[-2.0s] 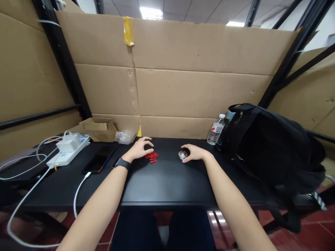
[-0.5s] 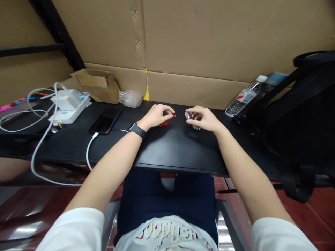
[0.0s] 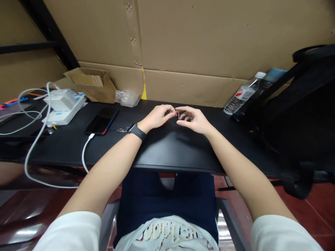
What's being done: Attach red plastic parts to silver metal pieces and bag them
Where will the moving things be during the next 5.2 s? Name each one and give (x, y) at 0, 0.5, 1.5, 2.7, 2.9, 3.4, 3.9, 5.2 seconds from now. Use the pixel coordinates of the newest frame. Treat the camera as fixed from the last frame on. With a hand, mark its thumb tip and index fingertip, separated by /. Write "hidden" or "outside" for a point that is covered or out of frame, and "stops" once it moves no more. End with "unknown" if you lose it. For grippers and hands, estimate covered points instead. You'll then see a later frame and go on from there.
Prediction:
silver metal disc: (178, 115) (179, 115) (179, 113) (181, 112) (182, 112) (182, 114) (180, 116) (179, 122)
small red plastic part: (176, 114) (177, 113) (177, 113) (180, 111) (181, 111) (177, 114) (177, 118) (180, 121)
left hand: (176, 114)/(175, 116) (176, 112)/(176, 114) (178, 114)/(177, 115) (179, 112)/(179, 114) (180, 112)/(179, 114) (178, 122)/(185, 107) (181, 124)/(182, 113) (179, 130)/(180, 124)
right hand: (179, 124)/(175, 110) (179, 123)/(177, 110) (178, 121)/(181, 112) (184, 115)/(183, 114) (184, 115)/(182, 116) (183, 116)/(183, 117) (183, 118)/(183, 120) (181, 124)/(180, 125)

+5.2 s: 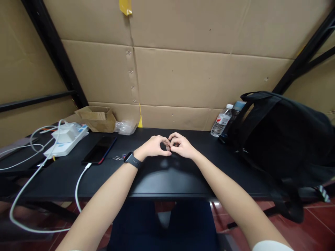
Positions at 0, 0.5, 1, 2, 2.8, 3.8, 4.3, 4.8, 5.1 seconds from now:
silver metal disc: hidden hidden (185, 145) (185, 146) (171, 141) stops
small red plastic part: hidden hidden hidden (162, 142) (168, 140) stops
left hand: (170, 154)/(171, 148) (168, 157)/(170, 145) (156, 151)/(158, 146) (161, 142)/(161, 143) (169, 140)/(168, 140) (168, 138)/(169, 138) stops
right hand: (171, 149)/(171, 149) (175, 148)/(175, 149) (183, 150)/(178, 142) (187, 152)/(183, 145) (170, 148)/(169, 137) (173, 139)/(173, 139) (172, 140)/(171, 138) (173, 141)/(172, 139) (174, 143)/(172, 136)

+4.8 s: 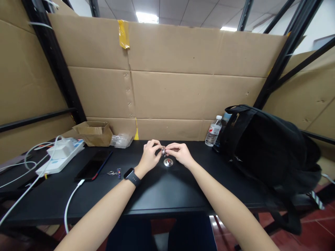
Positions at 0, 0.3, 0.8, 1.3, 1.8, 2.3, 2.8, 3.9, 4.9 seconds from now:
silver metal disc: (163, 150) (164, 150) (164, 149) (164, 149) (164, 148) (164, 148) (165, 155) (164, 173) (164, 173)
small red plastic part: (162, 149) (163, 149) (163, 149) (163, 149) (163, 148) (163, 148) (165, 153) (164, 170) (164, 171)
left hand: (163, 150)/(164, 149) (162, 150)/(163, 149) (163, 150)/(163, 149) (163, 150)/(163, 150) (162, 149)/(163, 149) (163, 149)/(163, 149) (166, 157)/(166, 156) (167, 167)/(166, 166) (131, 139)/(127, 128)
right hand: (167, 152)/(165, 150) (167, 154)/(165, 147) (166, 154)/(165, 146) (166, 153)/(166, 148) (167, 153)/(166, 149) (166, 150)/(166, 151) (167, 154)/(166, 154) (173, 158)/(171, 156) (173, 157)/(171, 155)

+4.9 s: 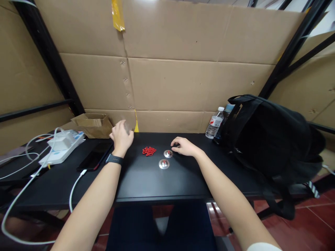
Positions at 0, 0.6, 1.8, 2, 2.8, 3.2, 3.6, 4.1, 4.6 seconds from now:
silver metal disc: (168, 153) (168, 153) (169, 154) (168, 150) (164, 142) stops
silver metal disc: (164, 164) (164, 164) (160, 158) (161, 150) (162, 142) stops
small red plastic part: (169, 152) (169, 152) (170, 150) (170, 148) (165, 142) stops
small red plastic part: (164, 162) (164, 162) (160, 155) (159, 148) (161, 142) (162, 142) hidden hidden hidden
small clear plastic bag: (127, 126) (167, 140) stops
left hand: (131, 131)/(126, 121) (166, 161)/(166, 158) (160, 154)/(159, 156) (159, 147)/(158, 149) (161, 142)/(160, 142) stops
right hand: (173, 149)/(171, 147) (172, 154)/(167, 149) (171, 152)/(171, 153) (171, 148)/(171, 150) (165, 142)/(166, 143) (165, 142)/(167, 143) (165, 143)/(163, 137) (164, 150)/(162, 138) (164, 151)/(162, 139)

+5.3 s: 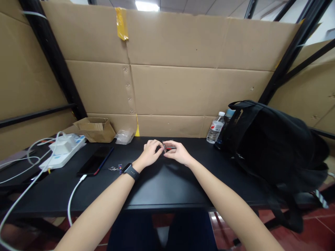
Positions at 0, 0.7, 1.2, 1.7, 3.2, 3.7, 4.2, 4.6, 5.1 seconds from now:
silver metal disc: (164, 148) (165, 148) (180, 138) (180, 139) (173, 154) (168, 155) stops
silver metal disc: (163, 148) (164, 148) (179, 138) (179, 139) (172, 154) (166, 155) stops
small red plastic part: (167, 149) (169, 149) (182, 140) (183, 140) (175, 154) (170, 153) hidden hidden hidden
small red plastic part: (162, 148) (161, 148) (176, 138) (176, 138) hidden hidden hidden hidden hidden
small clear plastic bag: hidden hidden (169, 144) (168, 148) (164, 150) (164, 150) (165, 150) stops
left hand: (163, 149)/(163, 149) (161, 153)/(163, 150) (165, 156)/(166, 145) (168, 160)/(171, 148) (165, 166)/(170, 162) stops
right hand: (165, 156)/(163, 143) (165, 154)/(164, 143) (176, 141)/(179, 134) (178, 141)/(179, 133) (170, 161)/(171, 157) (169, 158)/(168, 154) (167, 155)/(171, 155) (168, 157)/(169, 155) (170, 158)/(173, 156)

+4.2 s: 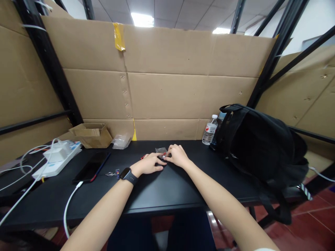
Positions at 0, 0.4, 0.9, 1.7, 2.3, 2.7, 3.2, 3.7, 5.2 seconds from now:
small clear plastic bag: (161, 152) (161, 152) (163, 153) (164, 156) (166, 158) (164, 152) (164, 156) (162, 154) (145, 145)
left hand: (162, 168)/(167, 165) (162, 168)/(167, 164) (162, 168)/(167, 165) (162, 170)/(167, 168) (160, 159)/(165, 154) (158, 154)/(159, 152) (158, 158)/(163, 155) (162, 160)/(162, 157) (148, 148)/(149, 146)
right hand: (164, 158)/(167, 158) (165, 160)/(166, 158) (166, 160)/(170, 158) (166, 160)/(169, 155) (175, 157)/(170, 155) (170, 155)/(171, 155) (173, 157)/(166, 154) (168, 155)/(166, 156) (174, 149)/(174, 148)

